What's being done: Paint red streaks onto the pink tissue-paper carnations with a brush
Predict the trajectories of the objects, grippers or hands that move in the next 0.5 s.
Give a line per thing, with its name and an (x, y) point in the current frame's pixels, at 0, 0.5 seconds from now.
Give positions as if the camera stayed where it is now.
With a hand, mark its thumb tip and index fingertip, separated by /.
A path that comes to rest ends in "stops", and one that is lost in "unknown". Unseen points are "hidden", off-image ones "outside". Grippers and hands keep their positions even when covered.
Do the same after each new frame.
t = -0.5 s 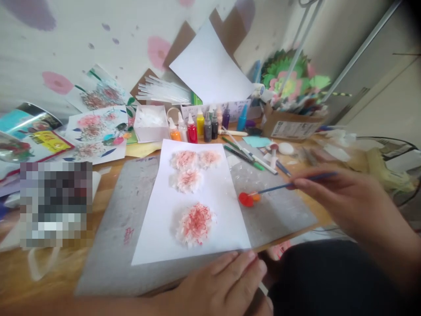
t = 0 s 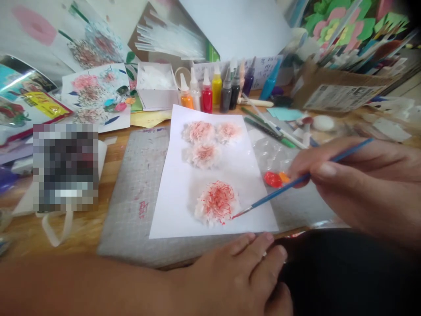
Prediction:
thin blue paintbrush: (331, 180) (305, 200)
left hand: (275, 295)/(287, 280) (279, 303)/(289, 278)

